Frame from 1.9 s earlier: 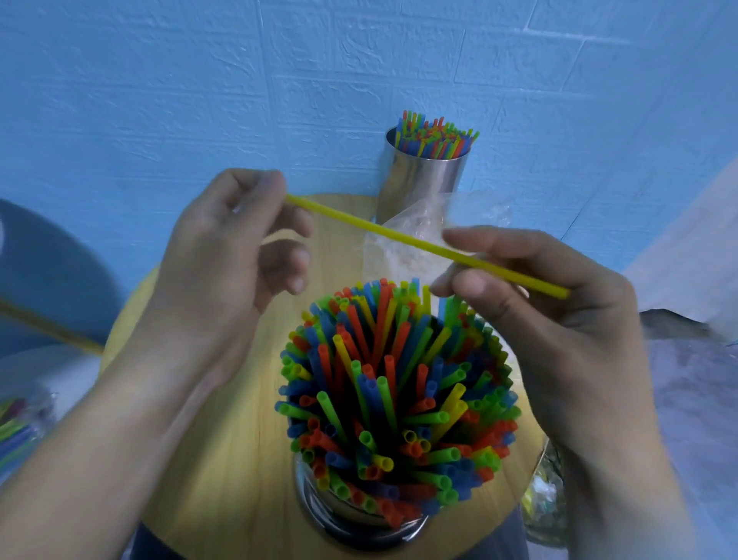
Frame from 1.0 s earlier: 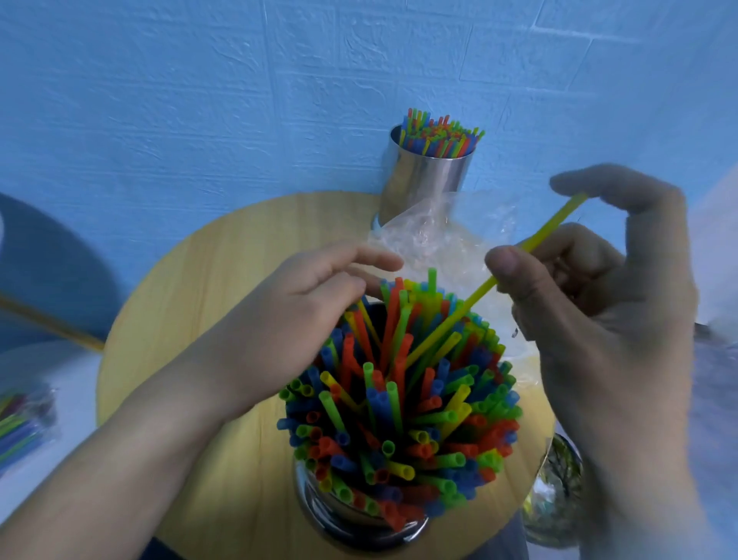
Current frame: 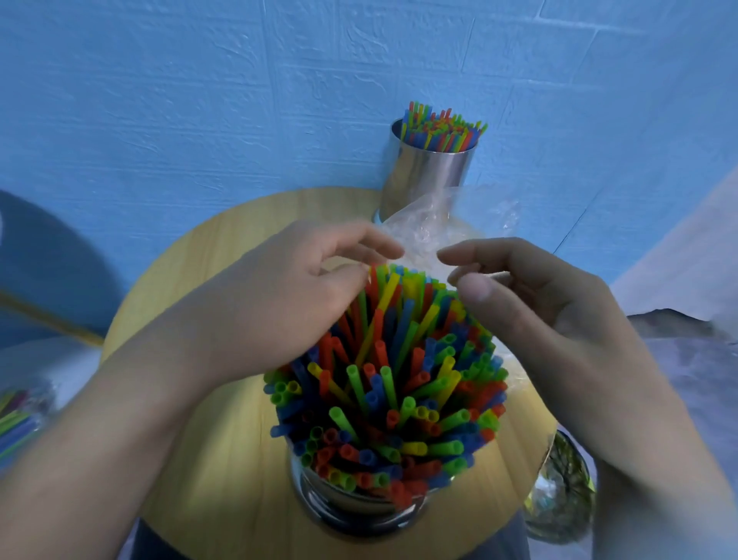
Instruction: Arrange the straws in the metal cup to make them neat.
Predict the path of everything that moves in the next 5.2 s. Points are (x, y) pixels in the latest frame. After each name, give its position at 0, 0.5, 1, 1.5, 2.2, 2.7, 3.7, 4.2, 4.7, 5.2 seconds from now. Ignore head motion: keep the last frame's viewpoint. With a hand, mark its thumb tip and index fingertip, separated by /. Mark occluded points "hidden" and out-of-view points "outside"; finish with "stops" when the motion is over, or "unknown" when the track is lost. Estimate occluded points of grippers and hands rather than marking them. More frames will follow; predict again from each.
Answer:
bunch of colorful straws: (387, 383) (403, 410) (409, 411) (407, 412) stops
green straw: hidden hidden hidden (413, 302) (490, 258) (552, 222) hidden hidden hidden hidden
left hand: (377, 261)/(418, 255) (419, 301)/(425, 291) (436, 301)/(433, 285) (425, 255)/(450, 261) unknown
right hand: (457, 290)/(439, 269) (438, 315)/(410, 300) (443, 318)/(427, 303) (444, 321)/(431, 296) (448, 323)/(431, 291) (599, 224)/(572, 209) (454, 288)/(435, 313) unknown

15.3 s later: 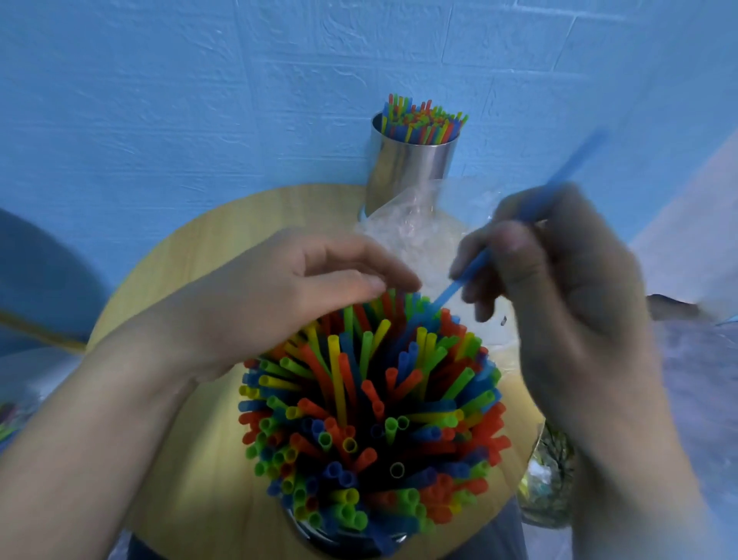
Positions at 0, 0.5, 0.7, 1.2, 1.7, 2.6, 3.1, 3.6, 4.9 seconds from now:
bunch of colorful straws: (372, 413) (376, 397) (364, 374) (362, 392) (373, 413) (375, 421) stops
red straw: hidden hidden hidden hidden hidden (400, 275) (333, 222) hidden (456, 330)
left hand: (385, 291)/(417, 290) (353, 280)/(390, 286) (331, 264)/(371, 270) (371, 287)/(391, 269) (381, 294)/(415, 282) (406, 270)/(414, 269) (242, 105)/(244, 76) (360, 229)/(375, 216) (403, 283)/(411, 297)
right hand: (496, 225)/(489, 253) (421, 267)/(405, 270) (455, 246)/(410, 244) (426, 297)/(392, 278) (427, 307)/(410, 299) (422, 312)/(423, 295) (423, 305)/(405, 274) unknown

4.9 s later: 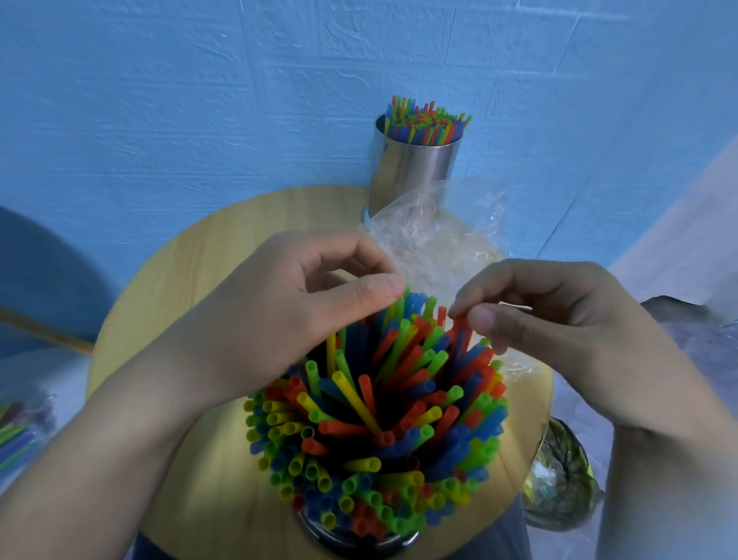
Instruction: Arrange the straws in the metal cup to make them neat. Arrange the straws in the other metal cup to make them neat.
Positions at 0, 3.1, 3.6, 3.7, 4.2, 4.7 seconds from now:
metal cup of straws: (355, 538) (355, 538) (355, 538) (355, 538) (297, 389) (271, 269)
bunch of colorful straws: (376, 416) hidden (329, 316) (325, 316) (306, 280) (270, 186)

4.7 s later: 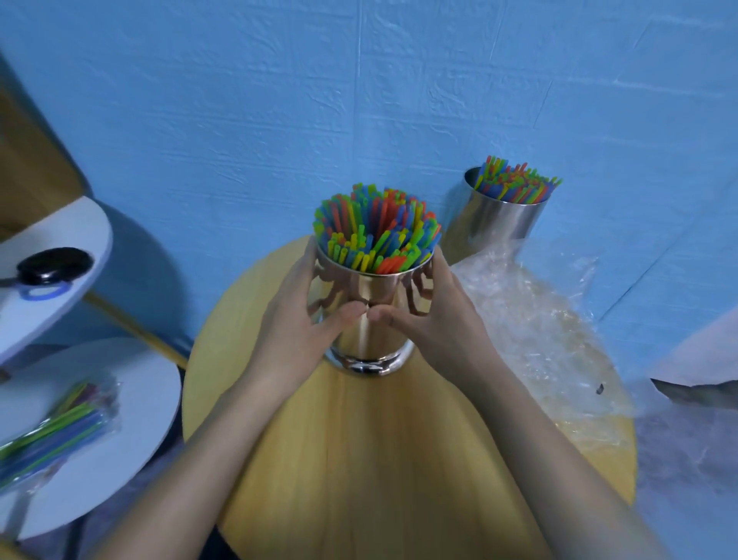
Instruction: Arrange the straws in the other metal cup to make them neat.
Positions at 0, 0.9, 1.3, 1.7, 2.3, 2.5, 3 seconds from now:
metal cup of straws: (370, 306) (381, 222) (384, 216) (385, 207) stops
metal cup of straws: (492, 223) (492, 223) (492, 223) (492, 223) (492, 223) (491, 221) (499, 162)
bunch of colorful straws: (376, 230) (386, 160) stops
left hand: (361, 303)/(330, 234) (376, 226)/(355, 197) (370, 226)/(355, 224) (437, 237)/(421, 222) (484, 236)/(460, 211) (491, 231)/(469, 198) (492, 169)/(472, 121)
right hand: (366, 312)/(408, 244) (390, 219)/(420, 197) (401, 218)/(416, 230) (469, 236)/(486, 242) (504, 243)/(532, 239) (498, 223)/(521, 217) (508, 167)/(534, 154)

